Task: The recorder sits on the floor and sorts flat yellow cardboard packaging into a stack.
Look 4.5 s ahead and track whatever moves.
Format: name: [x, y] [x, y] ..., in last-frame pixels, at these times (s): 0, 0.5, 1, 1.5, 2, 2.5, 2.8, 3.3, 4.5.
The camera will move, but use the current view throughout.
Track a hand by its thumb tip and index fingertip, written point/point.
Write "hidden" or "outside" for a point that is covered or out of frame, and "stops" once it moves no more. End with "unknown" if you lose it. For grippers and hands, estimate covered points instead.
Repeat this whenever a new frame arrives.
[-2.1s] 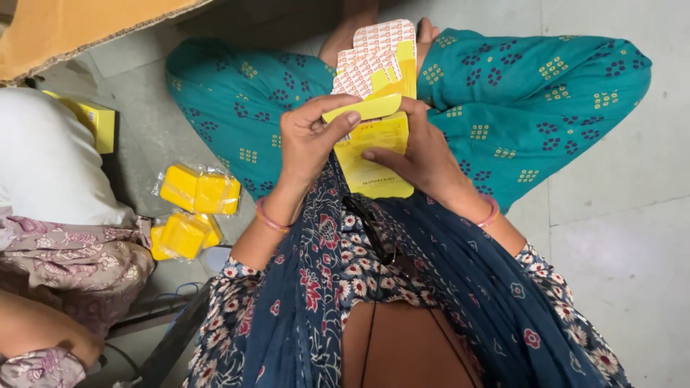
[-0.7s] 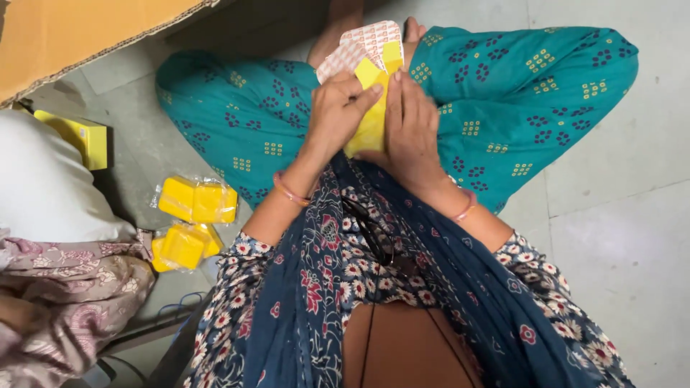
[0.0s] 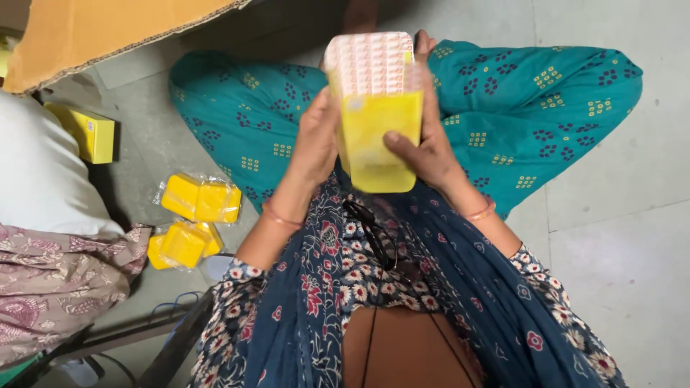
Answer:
yellow cardboard carton: [377, 124] [377, 156] [376, 152] hidden hidden hidden hidden hidden hidden
yellow cardboard carton: hidden hidden hidden [376, 126] [376, 116] [376, 127] [360, 136] [363, 187] hidden
left hand: [343, 93]/[354, 82] [352, 130]/[365, 113] [334, 125]/[351, 111] [327, 113]/[312, 78] [381, 131]/[365, 116] [352, 117]/[324, 84] [328, 111]/[347, 99] [341, 141]/[350, 126] [334, 127]/[325, 95]
right hand: [387, 132]/[414, 65] [372, 154]/[388, 121] [374, 155]/[396, 99] [459, 103]/[516, 57] [395, 136]/[433, 76] [385, 124]/[389, 100] [368, 147]/[391, 73] [364, 164]/[378, 130] [441, 121]/[492, 73]

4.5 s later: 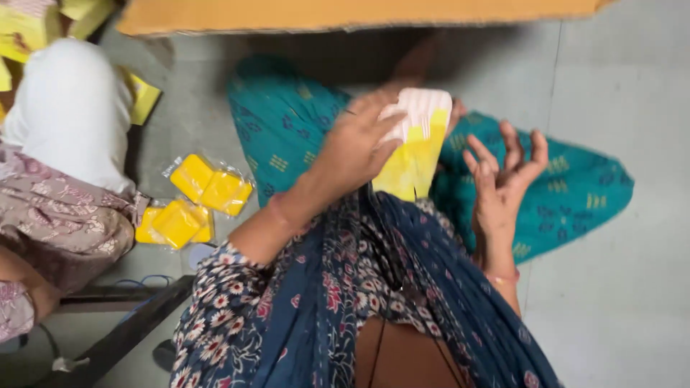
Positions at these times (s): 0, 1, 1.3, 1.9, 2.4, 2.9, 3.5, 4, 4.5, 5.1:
yellow cardboard carton: [408, 156] [441, 144] [428, 141] [417, 188] [417, 186] hidden hidden hidden hidden hidden
yellow cardboard carton: hidden hidden hidden hidden hidden [424, 156] [419, 150] [425, 143] [429, 153] [417, 176]
left hand: [393, 140]/[398, 110] [433, 122]/[425, 116] [403, 131]/[408, 124] [396, 149]/[416, 140] [394, 149]/[405, 141] [398, 152]/[400, 119] [428, 157]/[414, 153] [425, 148]/[419, 147] [413, 140]/[417, 135] [401, 145]/[415, 123]
right hand: [483, 165]/[536, 138] [430, 150]/[445, 125] [433, 153]/[445, 123] [411, 185]/[435, 158] [408, 188]/[455, 143] [505, 150]/[561, 130] [404, 181]/[458, 133] [400, 171]/[465, 117] [440, 155]/[447, 132] [409, 180]/[443, 151]

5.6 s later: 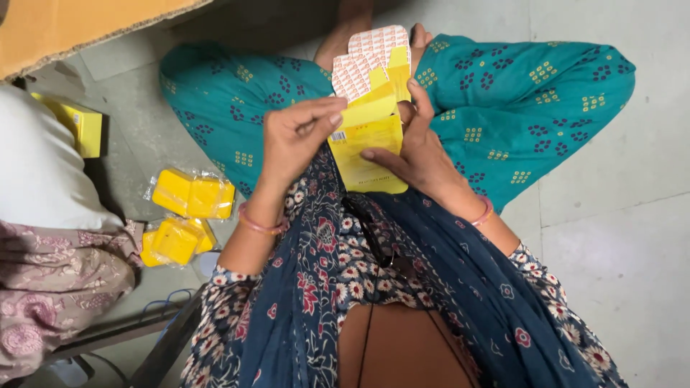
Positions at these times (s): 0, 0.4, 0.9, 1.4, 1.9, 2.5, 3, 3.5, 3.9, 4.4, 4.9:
yellow cardboard carton: [369, 145] [356, 157] [363, 136] hidden hidden hidden hidden hidden hidden hidden hidden
yellow cardboard carton: [361, 80] [361, 80] [361, 80] [361, 80] [371, 109] [390, 100] [351, 119] [343, 112] [306, 156] [282, 244] [301, 222]
left hand: [336, 115]/[339, 104] [356, 133]/[340, 127] [326, 130]/[325, 114] [383, 128]/[372, 91] [387, 102]/[376, 104] [341, 85]/[339, 41] [281, 93]/[348, 77] [347, 115]/[328, 75] [325, 102]/[308, 87] [327, 136]/[324, 85] [302, 168]/[304, 148]
right hand: [365, 152]/[403, 87] [356, 175]/[383, 92] [380, 143]/[403, 94] [433, 109]/[484, 62] [363, 144]/[405, 81] [388, 110]/[410, 61] [385, 116]/[385, 84] [352, 147]/[368, 86] [364, 125]/[364, 96] [358, 165]/[367, 126] [325, 192]/[338, 150]

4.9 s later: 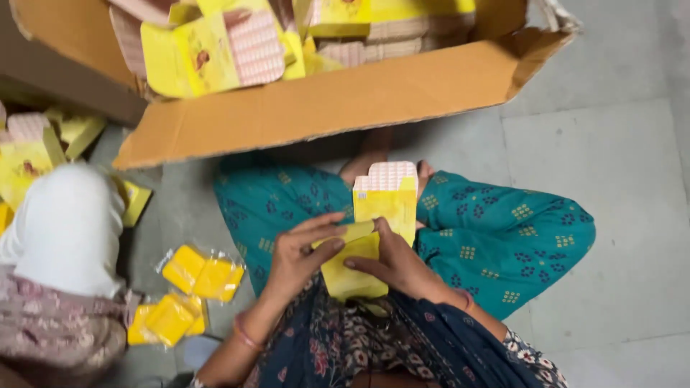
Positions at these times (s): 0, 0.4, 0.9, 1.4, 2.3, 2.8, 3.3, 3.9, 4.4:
yellow cardboard carton: [354, 259] [335, 278] [230, 258] outside stops
yellow cardboard carton: [386, 200] [386, 200] [386, 200] [403, 236] [393, 228] [373, 233] [364, 257] hidden hidden
left hand: [336, 242]/[340, 227] [338, 258]/[348, 240] [285, 174]/[268, 147] [398, 256]/[386, 221] [373, 210]/[378, 199] [349, 219]/[354, 192] [361, 225]/[362, 212] [276, 191]/[222, 164] [398, 233]/[395, 193]
right hand: [350, 266]/[364, 234] [362, 261]/[372, 235] [421, 228]/[453, 198] [422, 238]/[456, 207] [410, 227]/[418, 185] [386, 229]/[393, 206] [382, 258]/[392, 219] [439, 227]/[469, 199] [445, 216]/[478, 191]

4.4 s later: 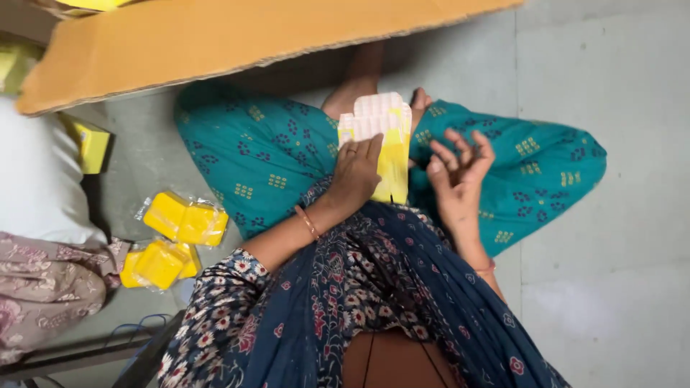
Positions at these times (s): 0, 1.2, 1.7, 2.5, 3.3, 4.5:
yellow cardboard carton: [379, 151] [370, 197] [372, 219] [353, 205] hidden hidden
yellow cardboard carton: hidden hidden hidden [357, 151] [393, 158] [380, 175]
left hand: [383, 181]/[380, 135] [342, 151]/[361, 145] [354, 185]/[364, 178] [331, 202]/[333, 180] [394, 186]/[397, 137] [341, 133]/[375, 128]
right hand: [436, 165]/[477, 135] [377, 201]/[393, 148] [371, 200]/[389, 178] [383, 189]/[405, 164] [449, 166]/[496, 138] [383, 189]/[401, 138]

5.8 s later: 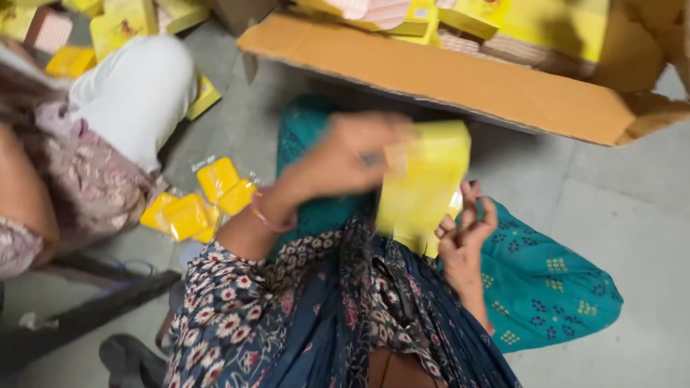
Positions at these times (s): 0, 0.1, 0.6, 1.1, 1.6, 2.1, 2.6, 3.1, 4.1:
yellow cardboard carton: [420, 181] [467, 32] hidden hidden hidden hidden hidden hidden hidden
yellow cardboard carton: hidden [431, 214] [431, 214] [440, 198] [435, 199] [420, 230] [410, 229] [421, 230] hidden
yellow cardboard carton: hidden hidden hidden hidden hidden [451, 181] [451, 181] [451, 181] [444, 202]
left hand: [400, 166]/[412, 134] [391, 85]/[387, 58] [423, 227]/[444, 186] [457, 205]/[444, 198] [428, 179]/[435, 169] [419, 188]/[434, 177] [404, 187]/[415, 177] [406, 195]/[424, 191] [451, 204]/[438, 194]
right hand: [436, 233]/[476, 200] [473, 241]/[516, 210] [490, 231]/[537, 226] [413, 227]/[477, 193] [445, 208]/[449, 191] [423, 218]/[443, 200] [409, 231]/[441, 203] [423, 221]/[446, 203] [428, 227]/[490, 196]

